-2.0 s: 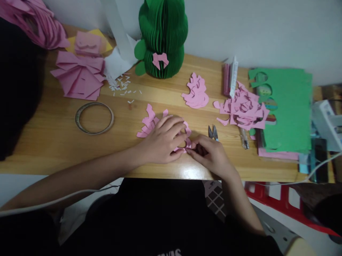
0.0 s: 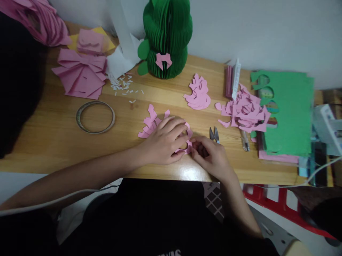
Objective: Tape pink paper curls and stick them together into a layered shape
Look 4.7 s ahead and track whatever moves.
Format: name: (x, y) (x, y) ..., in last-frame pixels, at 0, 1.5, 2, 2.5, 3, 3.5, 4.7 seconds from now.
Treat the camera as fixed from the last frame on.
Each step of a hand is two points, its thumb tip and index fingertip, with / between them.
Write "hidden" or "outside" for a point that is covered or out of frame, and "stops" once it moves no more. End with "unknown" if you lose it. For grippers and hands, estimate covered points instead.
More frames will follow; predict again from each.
left hand: (185, 149)/(186, 140) (188, 150)/(187, 149) (186, 151)/(188, 151) (187, 153)/(184, 151) (188, 148)/(184, 146) (171, 129)/(174, 132) (185, 149)/(194, 137)
right hand: (193, 149)/(189, 142) (190, 149)/(190, 151) (190, 149)/(191, 152) (194, 114)/(194, 115) (119, 69)/(107, 73) (206, 109)/(199, 111) (191, 158)/(188, 144)

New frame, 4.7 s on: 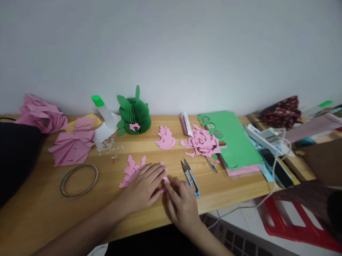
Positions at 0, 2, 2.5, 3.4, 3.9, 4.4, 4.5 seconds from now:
pink paper curl: (139, 169) (139, 169) (139, 169) (139, 169) (138, 170) (142, 172) (145, 173)

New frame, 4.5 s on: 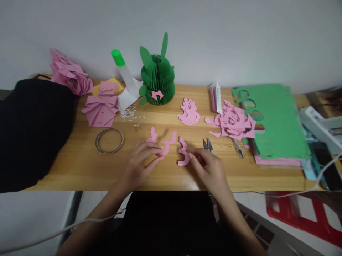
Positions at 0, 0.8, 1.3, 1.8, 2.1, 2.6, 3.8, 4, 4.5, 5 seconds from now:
layered pink paper curl stack: (184, 151) (183, 142) stops
pink paper curl: (167, 145) (175, 155) (172, 160) (174, 152) (174, 146) (172, 153) (168, 158) stops
thin tape roll: (110, 140) (110, 140) (110, 140) (110, 140) (110, 140) (110, 140) (109, 138) (110, 141) (169, 179) (180, 198)
left hand: (161, 155)/(163, 154) (167, 164)/(168, 162) (163, 162)/(168, 154) (165, 159)/(170, 153) (167, 150)/(172, 140) (164, 158)/(173, 151) (126, 147)/(127, 143) (112, 151)/(115, 152) (160, 200)/(161, 189) (170, 219)/(182, 215)
right hand: (188, 155)/(185, 155) (175, 162)/(172, 162) (176, 163)/(176, 168) (179, 157)/(177, 160) (181, 149)/(178, 152) (179, 158)/(177, 157) (190, 151)/(187, 148) (186, 152)/(183, 150) (170, 186)/(164, 179) (183, 207)/(178, 204)

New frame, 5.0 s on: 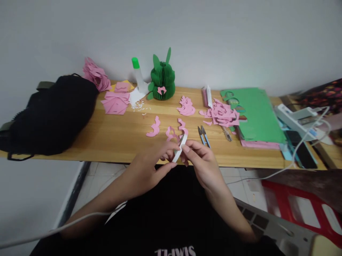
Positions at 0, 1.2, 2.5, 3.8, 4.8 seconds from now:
thin tape roll: (180, 149) (177, 143) (176, 141) (117, 123) (121, 126)
blue-handled thread snips: (204, 137) (205, 140) (202, 143) (193, 136) (193, 127)
small white tape piece: hidden hidden hidden (133, 116) (178, 125)
left hand: (173, 161)/(181, 153) (184, 144)/(178, 132) (185, 145)/(181, 131) (129, 130)/(135, 120) (173, 125)/(175, 128)
right hand: (182, 145)/(179, 151) (210, 132)/(205, 145) (197, 133)/(204, 150) (192, 129)/(189, 133) (179, 126)/(181, 132)

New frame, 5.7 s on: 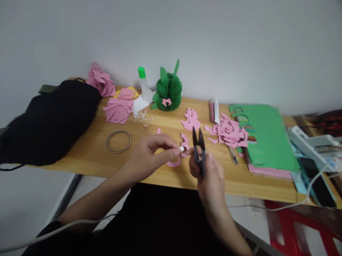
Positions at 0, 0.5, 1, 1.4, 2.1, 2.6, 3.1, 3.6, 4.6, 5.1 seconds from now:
blue-handled thread snips: (199, 151) (189, 155) (191, 156) (191, 156) (196, 172) (197, 176) (199, 179) (200, 178) (209, 157) (209, 157)
small white tape piece: (182, 149) (182, 140) (182, 142) (182, 144) (180, 156) (182, 163) (182, 165) (182, 164) (173, 157) (177, 153)
left hand: (180, 150)/(179, 156) (179, 144)/(183, 149) (179, 144)/(182, 150) (181, 146)/(182, 151) (178, 155)/(179, 147) (180, 160)/(184, 152) (181, 163)/(188, 158) (181, 160)/(187, 149) (170, 154)/(176, 147) (169, 159)/(177, 149)
right hand: (201, 152)/(186, 156) (192, 158)/(180, 163) (194, 159)/(182, 164) (195, 160)/(183, 166) (195, 180)/(191, 174) (201, 182)/(198, 174) (201, 187)/(202, 176) (200, 183)/(203, 175) (178, 160)/(176, 163) (181, 158)/(183, 150)

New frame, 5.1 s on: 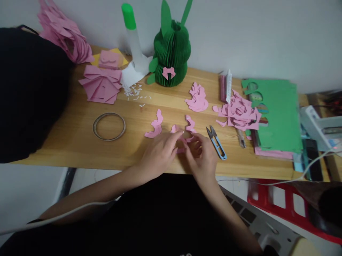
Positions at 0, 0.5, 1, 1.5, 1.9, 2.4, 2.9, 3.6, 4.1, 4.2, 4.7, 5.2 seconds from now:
pink paper curl: (176, 140) (177, 149) (174, 146) stops
small white tape piece: (183, 139) (181, 155) (181, 147) (178, 146) (179, 147) hidden hidden hidden hidden hidden hidden hidden
left hand: (174, 146)/(184, 135) (167, 156)/(179, 148) (165, 159)/(178, 156) (170, 158)/(177, 156) (170, 159)/(175, 158) (170, 159)/(173, 159) (163, 158)/(176, 156) (164, 159)/(179, 152) (167, 160)/(179, 154) stops
right hand: (187, 145)/(190, 136) (185, 155)/(185, 147) (181, 145)/(182, 149) (179, 147)/(179, 150) (179, 146)/(179, 151) (179, 148)/(179, 151) (181, 147)/(183, 155) (177, 153)/(179, 156) (177, 152)/(180, 158) (178, 152)/(180, 158) (178, 155)/(180, 159) (178, 155)/(181, 160)

